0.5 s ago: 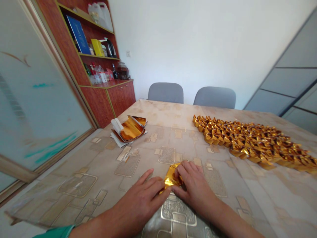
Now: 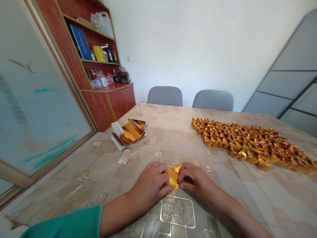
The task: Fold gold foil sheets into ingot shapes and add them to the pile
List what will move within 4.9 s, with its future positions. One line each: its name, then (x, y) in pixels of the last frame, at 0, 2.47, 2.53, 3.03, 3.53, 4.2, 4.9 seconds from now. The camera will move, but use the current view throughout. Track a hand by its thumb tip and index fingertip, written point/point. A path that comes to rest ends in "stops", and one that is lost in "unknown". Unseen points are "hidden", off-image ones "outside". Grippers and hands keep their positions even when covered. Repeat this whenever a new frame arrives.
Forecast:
folded gold foil sheet: (174, 177) (181, 182) (181, 183) (180, 182) (178, 181) (176, 181) (176, 176)
left hand: (171, 189)/(166, 190) (177, 207)/(184, 196) (177, 207)/(184, 196) (178, 208)/(185, 195) (172, 187)/(173, 190) (170, 185)/(175, 188) (168, 185)/(173, 186)
right hand: (180, 183)/(180, 188) (193, 190)/(192, 193) (194, 192)/(193, 194) (192, 187)/(190, 191) (186, 186)/(186, 192) unknown

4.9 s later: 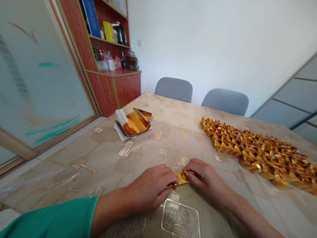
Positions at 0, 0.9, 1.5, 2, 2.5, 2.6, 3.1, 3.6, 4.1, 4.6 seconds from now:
folded gold foil sheet: (182, 179) (181, 181) (182, 181) (184, 180) (184, 180) (183, 180) (183, 180) (182, 178) (187, 178) (193, 151)
left hand: (172, 189)/(178, 190) (174, 191)/(181, 190) (173, 196)/(186, 190) (173, 202)/(184, 193) (166, 216)/(180, 196) (168, 215)/(179, 197) (175, 205)/(173, 198) (177, 180)/(176, 173) (181, 182)/(184, 177) (197, 151)/(191, 153)
right hand: (186, 172)/(184, 180) (186, 174)/(186, 176) (183, 177)/(185, 177) (188, 209)/(181, 186) (190, 217)/(182, 188) (192, 216)/(183, 186) (188, 194)/(184, 178) (194, 176)/(190, 176) (193, 178)/(193, 181) (224, 146)/(206, 146)

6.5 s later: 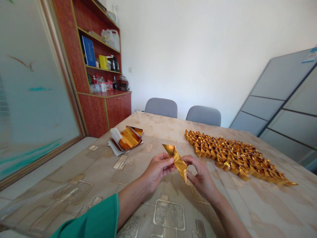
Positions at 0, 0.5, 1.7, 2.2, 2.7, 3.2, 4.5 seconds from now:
left hand: (177, 160)/(171, 159) (180, 160)/(176, 155) (177, 158)/(173, 159) (179, 160)/(175, 161) (180, 160)/(177, 160) stops
right hand: (182, 169)/(179, 163) (185, 171)/(177, 169) (183, 172)/(178, 168) (182, 170)/(182, 173) (181, 162)/(183, 169) stops

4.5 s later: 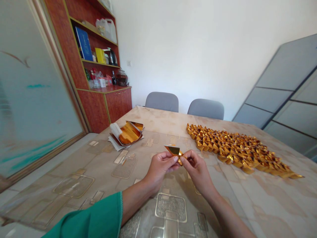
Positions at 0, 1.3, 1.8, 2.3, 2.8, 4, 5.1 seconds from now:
left hand: (182, 157)/(178, 157) (179, 155)/(176, 154) (180, 156)/(178, 155) (177, 155)/(175, 155) (179, 157)/(177, 155) (173, 151)/(171, 153) (179, 157)/(173, 158)
right hand: (181, 157)/(182, 162) (181, 157)/(181, 163) (182, 155)/(182, 163) (176, 160)/(177, 168) (179, 157)/(183, 167) (183, 158)/(182, 149) (180, 164)/(177, 166)

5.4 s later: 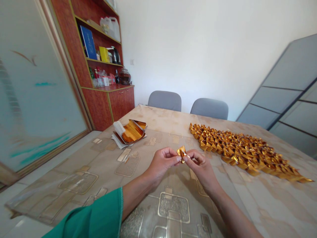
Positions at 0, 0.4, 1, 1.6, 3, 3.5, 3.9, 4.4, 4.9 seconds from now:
left hand: (184, 157)/(178, 159) (183, 157)/(178, 153) (185, 157)/(182, 156) (184, 156)/(181, 156) (182, 156)/(177, 157) (183, 159)/(178, 160) (181, 156)/(176, 156) (180, 154)/(176, 154) (181, 154)/(178, 153)
right hand: (184, 157)/(184, 163) (182, 157)/(183, 162) (183, 156)/(186, 164) (183, 157)/(184, 164) (183, 157)/(187, 163) (183, 156)/(186, 166) (181, 158)/(184, 166) (183, 156)/(181, 161) (184, 159)/(185, 155)

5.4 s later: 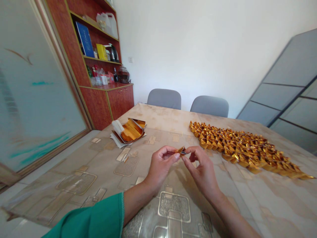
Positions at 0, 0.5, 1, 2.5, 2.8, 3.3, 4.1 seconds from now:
folded gold foil sheet: (181, 151) (180, 153) (179, 154) (183, 154) (184, 157) (186, 160) (183, 159)
left hand: (181, 154)/(178, 153) (182, 154)/(179, 154) (181, 154)/(178, 155) (182, 154)/(179, 156) (183, 156)/(181, 155) (183, 160)/(183, 159) (180, 158)/(179, 154)
right hand: (184, 156)/(185, 156) (183, 157)/(183, 163) (181, 156)/(184, 160) (182, 158)/(187, 163) (194, 150)/(182, 157) (189, 157)/(189, 167) (189, 157)/(191, 166)

